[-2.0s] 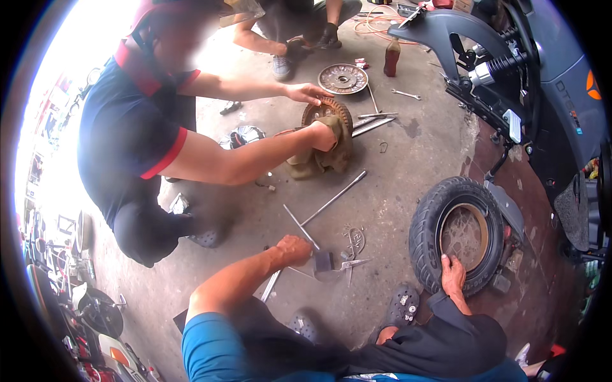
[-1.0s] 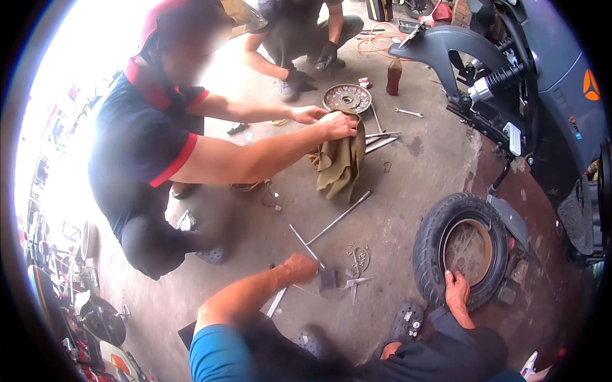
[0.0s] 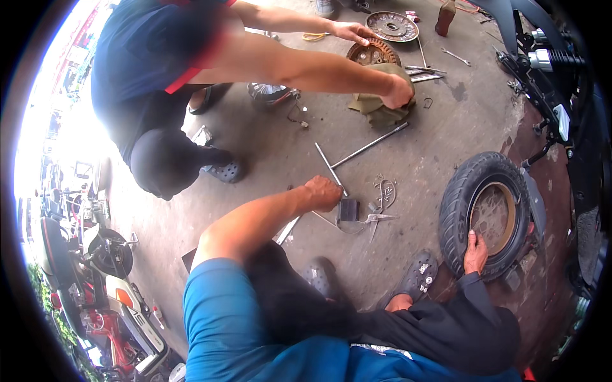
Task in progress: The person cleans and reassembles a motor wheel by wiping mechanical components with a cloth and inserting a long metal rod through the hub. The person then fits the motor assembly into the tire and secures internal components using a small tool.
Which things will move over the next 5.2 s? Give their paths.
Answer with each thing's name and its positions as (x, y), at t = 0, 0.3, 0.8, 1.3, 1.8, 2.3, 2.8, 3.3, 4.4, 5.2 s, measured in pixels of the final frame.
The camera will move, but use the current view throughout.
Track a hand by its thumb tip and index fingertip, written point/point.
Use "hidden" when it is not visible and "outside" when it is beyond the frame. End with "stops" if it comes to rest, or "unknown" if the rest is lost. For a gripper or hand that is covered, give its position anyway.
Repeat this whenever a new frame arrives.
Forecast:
orange motor cable with wire connector: (297, 110) (297, 110) (297, 110) (297, 110) (297, 110) (297, 110) (289, 112) (287, 113) stops
left hand: (330, 199)/(329, 197) (330, 199)/(330, 197) (332, 199)/(331, 198) (329, 199)/(329, 198) (285, 139)/(279, 129) (297, 124)/(295, 122) (286, 125)/(293, 125) (281, 126)/(291, 131) (289, 143)/(293, 139) (286, 146)/(285, 143)
right hand: (473, 231)/(477, 234) (474, 232)/(478, 234) (475, 232)/(479, 232) (475, 232)/(481, 234) (491, 237)/(493, 234) (441, 186)/(443, 180) (286, 94)/(290, 103) (294, 97)/(287, 107) (286, 119)/(287, 127) (289, 132)/(289, 142)

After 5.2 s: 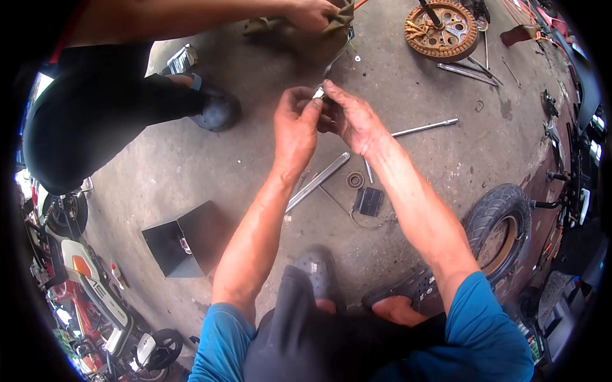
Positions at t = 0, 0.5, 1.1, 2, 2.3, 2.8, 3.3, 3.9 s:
orange motor cable with wire connector: (335, 61) (342, 60) (338, 56) (343, 65) (344, 55) (344, 54) (340, 59) (348, 58)
left hand: (319, 102)/(316, 95) (321, 93)/(321, 94) (316, 98)/(318, 96) (330, 90)/(328, 82) (336, 87)/(337, 78) (331, 93)/(329, 86) (350, 91)/(351, 93) (334, 96)/(331, 96)
right hand: (329, 83)/(322, 96) (337, 76)/(327, 91) (332, 79)/(324, 81) (357, 81)/(364, 78) (384, 72)/(391, 83) (337, 74)/(332, 82) (341, 81)/(333, 82) (355, 75)/(344, 84)

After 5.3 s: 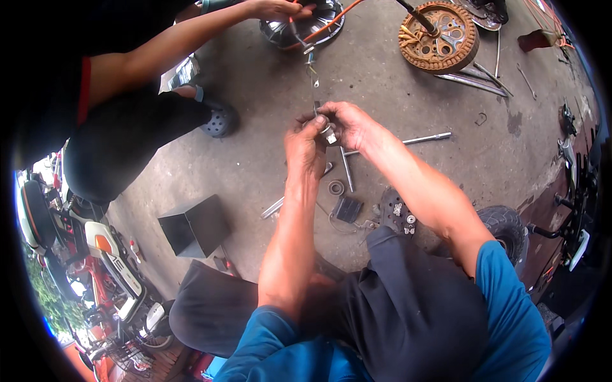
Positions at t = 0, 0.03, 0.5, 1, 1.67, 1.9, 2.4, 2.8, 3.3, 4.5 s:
orange motor cable with wire connector: (313, 81) (313, 82) (321, 83) (325, 84) (329, 80) (330, 77) (328, 87) (318, 77) stops
left hand: (322, 117)/(318, 110) (321, 118)/(317, 110) (320, 110)/(319, 105) (321, 113)/(320, 113) (324, 125)/(325, 123) (341, 129)/(341, 125) (317, 117)/(315, 108) (265, 145)/(277, 113) (264, 125)/(277, 107) (437, 204)/(425, 177)
right hand: (323, 107)/(316, 110) (321, 108)/(314, 112) (328, 112)/(322, 117) (331, 114)/(325, 121) (330, 103)/(326, 110) (334, 99)/(328, 102) (363, 104)/(367, 103) (451, 206)/(470, 199) (417, 281)/(444, 279) (495, 260)/(510, 260)

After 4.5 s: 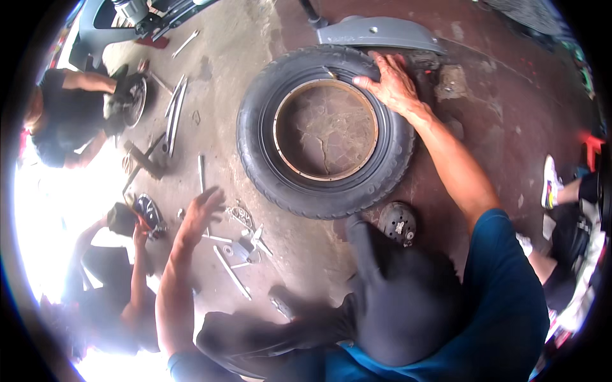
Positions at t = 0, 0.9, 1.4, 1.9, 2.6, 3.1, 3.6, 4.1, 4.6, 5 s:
left hand: (219, 199)/(219, 191) (235, 137)/(226, 137) (220, 119)/(221, 123) (210, 140)/(212, 145) (193, 142)/(192, 147) (186, 138)/(187, 144) (188, 138)/(190, 143) (182, 139)/(183, 144) stops
right hand: (362, 82)/(378, 49) (372, 84)/(385, 50) (405, 101)/(403, 59) (408, 101)/(403, 61) unknown

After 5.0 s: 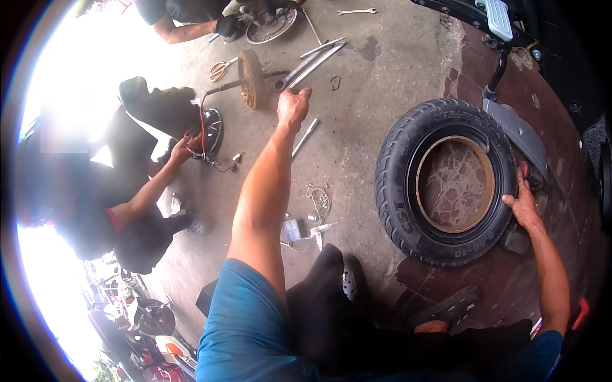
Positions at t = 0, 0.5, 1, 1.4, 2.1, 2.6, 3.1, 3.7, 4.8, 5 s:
round hub motor cover with brake drum: (272, 23) (272, 23) (272, 23) (272, 23) (272, 23) (272, 23) (284, 28) (387, 169) (477, 211) (486, 195)
left hand: (308, 91)/(301, 97) (306, 91)/(301, 97) (306, 91)/(301, 96) (306, 87)/(301, 93) (287, 64)/(290, 78) (251, 34)/(266, 46) (247, 58)/(259, 45) (300, 132)/(312, 134) (430, 172)/(432, 164) (437, 164)/(433, 158)

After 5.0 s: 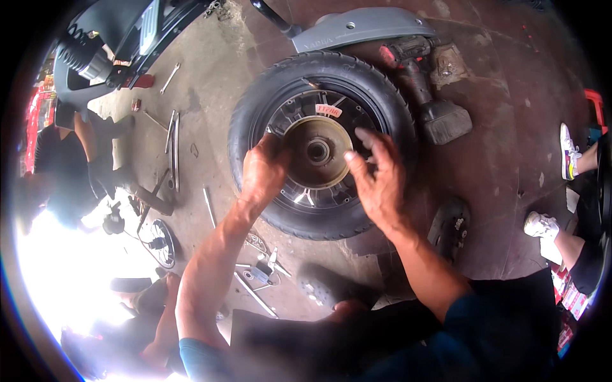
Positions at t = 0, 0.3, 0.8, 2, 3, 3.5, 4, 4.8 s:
black tire with metal rim: (322, 145) (322, 145) (322, 145) (335, 175) (339, 182) stops
round hub motor cover with brake drum: (320, 149) (324, 131) (321, 123) (327, 178) (336, 189) (334, 184) (335, 183) (351, 184)
left hand: (287, 149)/(282, 147) (287, 151)/(284, 149) (290, 147)/(286, 146) (283, 238)/(284, 233) (327, 227)/(307, 194) (324, 221)/(306, 190) (325, 219)/(307, 188) (333, 213)/(317, 189)
right hand: (347, 155)/(361, 132) (340, 159)/(353, 132) (351, 158)/(352, 129) (367, 96)/(377, 83) (368, 184)/(360, 162) (365, 178)/(357, 159) (366, 173)/(356, 155) (376, 162)/(369, 145)

